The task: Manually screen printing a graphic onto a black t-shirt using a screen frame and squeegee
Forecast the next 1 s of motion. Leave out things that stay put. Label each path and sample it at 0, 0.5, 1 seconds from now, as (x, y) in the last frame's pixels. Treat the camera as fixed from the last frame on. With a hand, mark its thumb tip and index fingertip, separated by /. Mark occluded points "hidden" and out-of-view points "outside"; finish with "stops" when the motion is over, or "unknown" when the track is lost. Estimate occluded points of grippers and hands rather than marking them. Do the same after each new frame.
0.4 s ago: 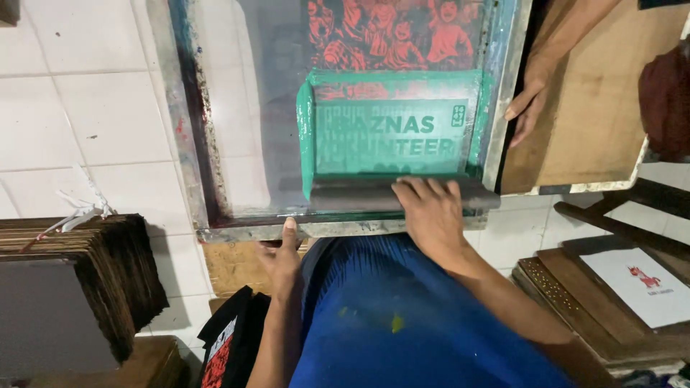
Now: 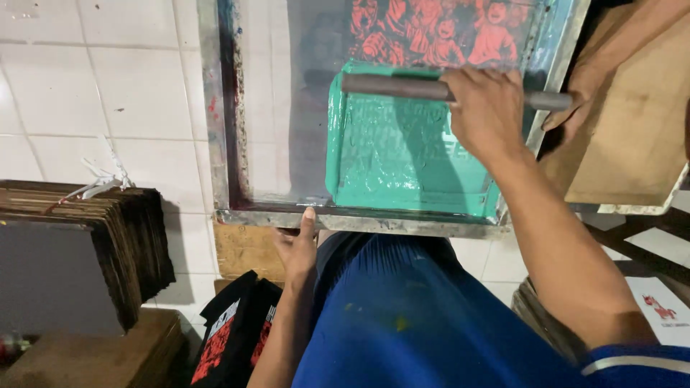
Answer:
dark-handled squeegee: (457, 92) (436, 179) (424, 232)
left hand: (314, 209)/(291, 206) (315, 208)/(294, 208) (299, 209)/(259, 217)
right hand: (455, 113)/(446, 95) (436, 179)/(426, 169) (423, 242)/(417, 225)

